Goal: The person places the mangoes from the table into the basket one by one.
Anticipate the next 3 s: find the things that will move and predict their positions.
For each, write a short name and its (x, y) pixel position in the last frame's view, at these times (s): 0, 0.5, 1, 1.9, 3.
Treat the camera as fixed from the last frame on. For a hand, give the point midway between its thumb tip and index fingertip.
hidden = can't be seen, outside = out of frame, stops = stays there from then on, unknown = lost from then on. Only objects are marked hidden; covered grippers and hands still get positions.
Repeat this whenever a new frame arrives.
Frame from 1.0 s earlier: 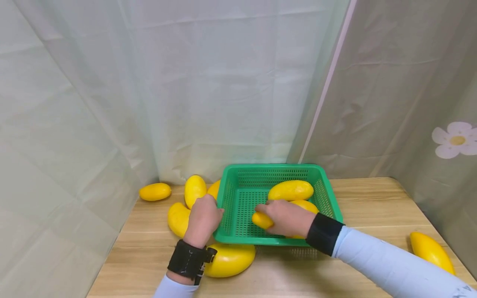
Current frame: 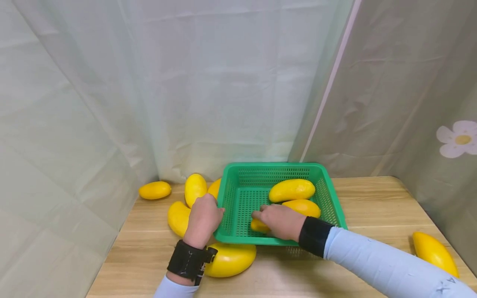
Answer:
right hand: (253, 224) (252, 225) (254, 228) (263, 218) (342, 179)

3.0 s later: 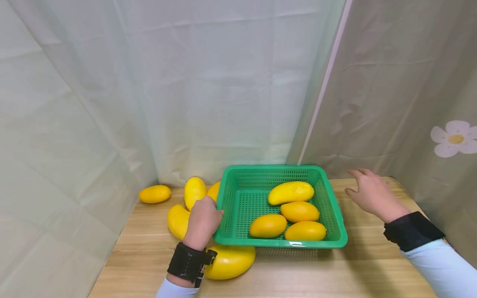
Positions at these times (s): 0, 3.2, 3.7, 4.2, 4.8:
pointed orange-yellow mango: hidden hidden (394, 227) (357, 185) (296, 177)

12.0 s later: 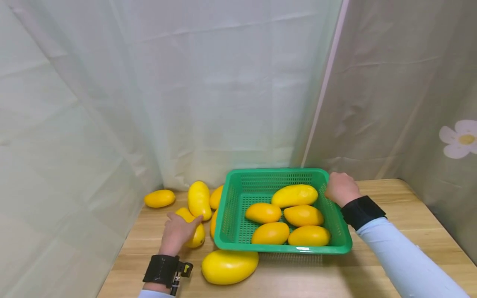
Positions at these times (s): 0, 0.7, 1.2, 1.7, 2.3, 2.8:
curved yellow mango: (190, 228) (187, 233) (183, 236) (174, 223) (196, 183) (223, 168)
left hand: (175, 216) (181, 232) (174, 231) (165, 220) (186, 182) (210, 169)

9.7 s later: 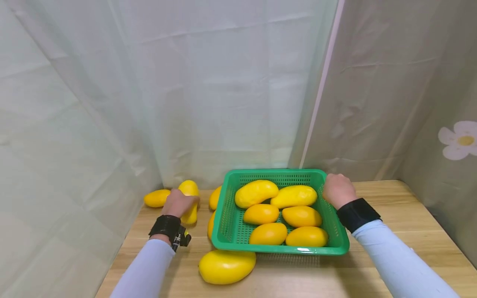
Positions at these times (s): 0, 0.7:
long yellow mango: (189, 202) (196, 181)
left hand: (181, 198) (186, 177)

